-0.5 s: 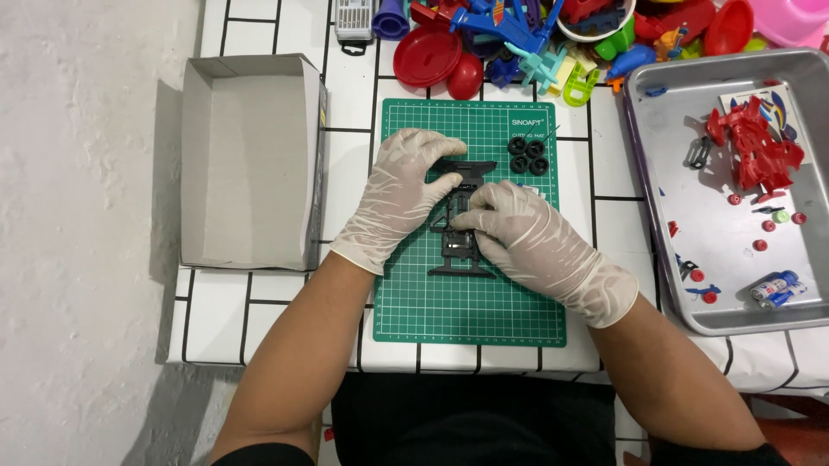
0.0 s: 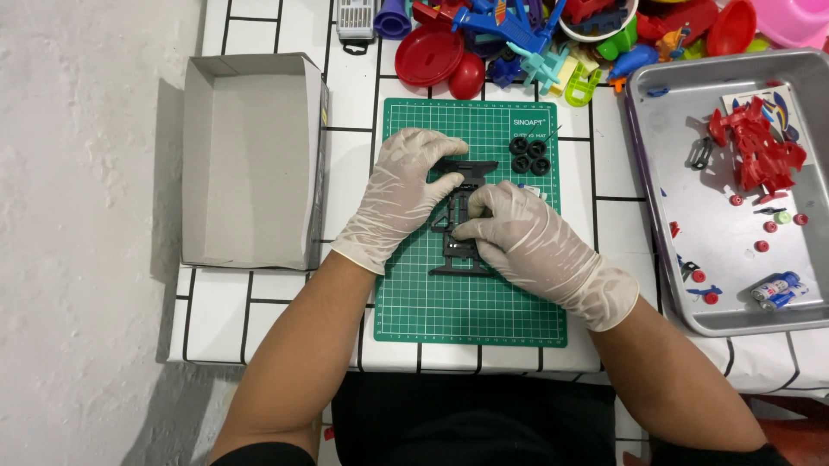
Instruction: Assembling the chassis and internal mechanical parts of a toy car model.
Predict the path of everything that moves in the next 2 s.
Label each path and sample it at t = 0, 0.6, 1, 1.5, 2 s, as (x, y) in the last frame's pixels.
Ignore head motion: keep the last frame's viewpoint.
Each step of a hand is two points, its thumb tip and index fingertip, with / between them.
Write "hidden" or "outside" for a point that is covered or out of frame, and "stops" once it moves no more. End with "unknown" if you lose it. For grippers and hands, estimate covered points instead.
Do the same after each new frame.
black toy car chassis: (462, 220) (461, 220) (460, 219) (468, 220) (488, 220)
left hand: (461, 179)/(466, 151) (462, 180)/(465, 151) (464, 181)/(466, 151) (481, 171)/(475, 150) (498, 187)/(501, 168)
right hand: (485, 235)/(468, 239) (491, 226)/(464, 229) (494, 220)/(462, 218) (568, 266)/(587, 278) (787, 276)/(773, 270)

